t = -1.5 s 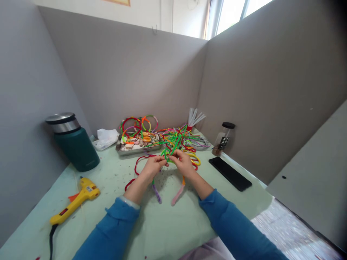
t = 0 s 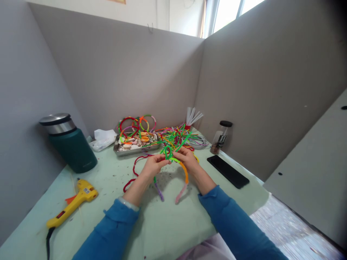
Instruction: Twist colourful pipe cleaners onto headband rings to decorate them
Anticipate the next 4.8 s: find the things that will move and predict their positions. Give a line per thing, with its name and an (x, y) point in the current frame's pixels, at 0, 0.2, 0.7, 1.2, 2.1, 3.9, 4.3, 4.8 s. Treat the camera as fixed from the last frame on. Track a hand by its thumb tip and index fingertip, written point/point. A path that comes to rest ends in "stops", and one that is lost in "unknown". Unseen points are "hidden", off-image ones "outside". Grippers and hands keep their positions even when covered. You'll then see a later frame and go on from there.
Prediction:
left hand: (172, 161)/(171, 159) (172, 161)/(171, 159) (171, 161)/(170, 159) (170, 161)/(171, 161) (165, 155)/(161, 157) unknown
right hand: (174, 153)/(175, 154) (173, 154)/(175, 155) (170, 155)/(171, 159) (171, 159)/(172, 160) (176, 149)/(178, 157) (172, 152)/(172, 153) (172, 151)/(172, 154) (174, 168)/(174, 167)

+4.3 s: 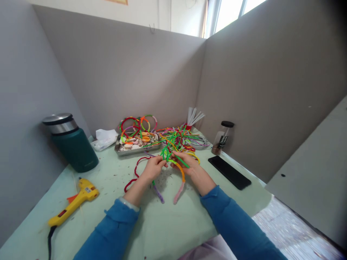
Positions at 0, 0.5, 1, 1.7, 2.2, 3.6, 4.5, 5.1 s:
right hand: (173, 152)/(173, 154) (175, 168)/(175, 167) (173, 151)/(174, 154) (174, 150)/(175, 153) (174, 150)/(175, 153) (169, 156)/(171, 159) stops

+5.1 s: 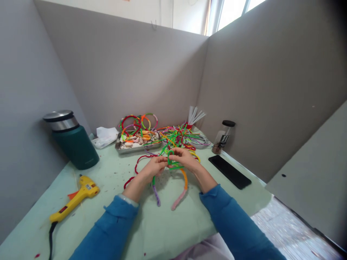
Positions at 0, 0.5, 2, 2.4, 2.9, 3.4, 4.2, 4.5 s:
multicoloured fuzzy headband: (172, 165) (173, 167) (170, 161) (173, 161) (172, 162) (173, 162) (170, 159) (169, 159)
green pipe cleaner: (170, 157) (175, 162) (168, 155) (170, 154) (169, 154) (170, 154) (165, 152) (164, 152)
left hand: (172, 164)/(169, 164) (171, 165)/(171, 162) (168, 159)/(161, 163) (172, 161)/(166, 164) (172, 161)/(166, 165) (172, 160)/(165, 163) (170, 157)/(163, 161) (169, 157)/(162, 161)
right hand: (169, 158)/(170, 157) (172, 162)/(172, 162) (174, 155)/(176, 157) (175, 150)/(178, 152) (172, 152)/(174, 154) (175, 153)/(177, 159) (171, 156)/(172, 155) (169, 157)/(170, 154)

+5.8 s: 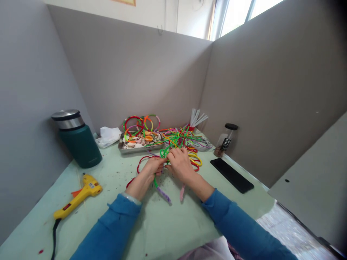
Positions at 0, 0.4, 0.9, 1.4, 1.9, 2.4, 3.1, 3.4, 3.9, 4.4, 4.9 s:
multicoloured fuzzy headband: (169, 162) (169, 160) (172, 162) (172, 161) (173, 162) (173, 163) (175, 165) (177, 170) (178, 174) (176, 165) (176, 163)
green pipe cleaner: (165, 154) (166, 153) (169, 154) (168, 155) (170, 155) (170, 156) (172, 158) (174, 163) (176, 166) (171, 156) (170, 155)
left hand: (173, 157)/(162, 162) (171, 157)/(162, 161) (174, 162)/(169, 163) (173, 162)/(168, 163) (173, 163)/(171, 163) (173, 163)/(171, 165) (177, 166)/(170, 168) (177, 170)/(171, 171) (177, 175)/(172, 175) (178, 165)/(171, 167) (177, 162)/(169, 166)
right hand: (167, 164)/(168, 160) (170, 157)/(173, 159) (171, 158)/(174, 161) (171, 162)/(173, 161) (173, 161)/(175, 161) (173, 161)/(174, 162) (175, 162)/(171, 159) (180, 167)/(175, 163) (179, 171)/(176, 170) (175, 163)/(179, 162) (175, 157)/(178, 160)

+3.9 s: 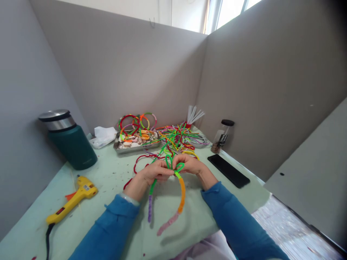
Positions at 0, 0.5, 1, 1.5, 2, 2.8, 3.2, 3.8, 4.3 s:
multicoloured fuzzy headband: (175, 173) (173, 163) (173, 161) (172, 163) (173, 164) (170, 158) stops
green pipe cleaner: (173, 165) (168, 154) (167, 154) (166, 153) (167, 154) (165, 152) stops
left hand: (174, 173)/(169, 173) (175, 164)/(168, 166) (174, 160)/(166, 164) (175, 161)/(167, 165) (174, 159)/(165, 165) (165, 149)/(165, 158) (167, 152)/(167, 155) (168, 157)/(168, 154) (169, 157)/(167, 156)
right hand: (175, 169)/(173, 168) (172, 161)/(176, 160) (172, 155)/(175, 158) (172, 155)/(177, 159) (173, 151)/(175, 157) (173, 155)/(172, 154) (169, 157)/(170, 157) (169, 157)/(171, 162) (166, 159)/(169, 160)

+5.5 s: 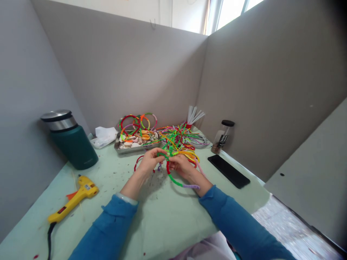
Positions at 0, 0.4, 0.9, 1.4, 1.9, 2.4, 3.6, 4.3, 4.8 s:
multicoloured fuzzy headband: (172, 156) (172, 155) (169, 156) (170, 156) (167, 153) (163, 155) (168, 163) stops
left hand: (166, 158)/(166, 154) (166, 153)/(161, 156) (165, 156)/(163, 158) (164, 157)/(162, 160) (167, 154)/(164, 156) (159, 155)/(154, 157) (170, 160)/(166, 165) (168, 161)/(166, 166) (171, 160)/(166, 164)
right hand: (169, 159)/(172, 164) (170, 159)/(171, 160) (168, 159)/(168, 161) (166, 159)/(168, 162) (166, 155)/(167, 159) (172, 151)/(168, 155) (168, 156)/(171, 159) (168, 156)/(169, 162) (173, 150)/(172, 159)

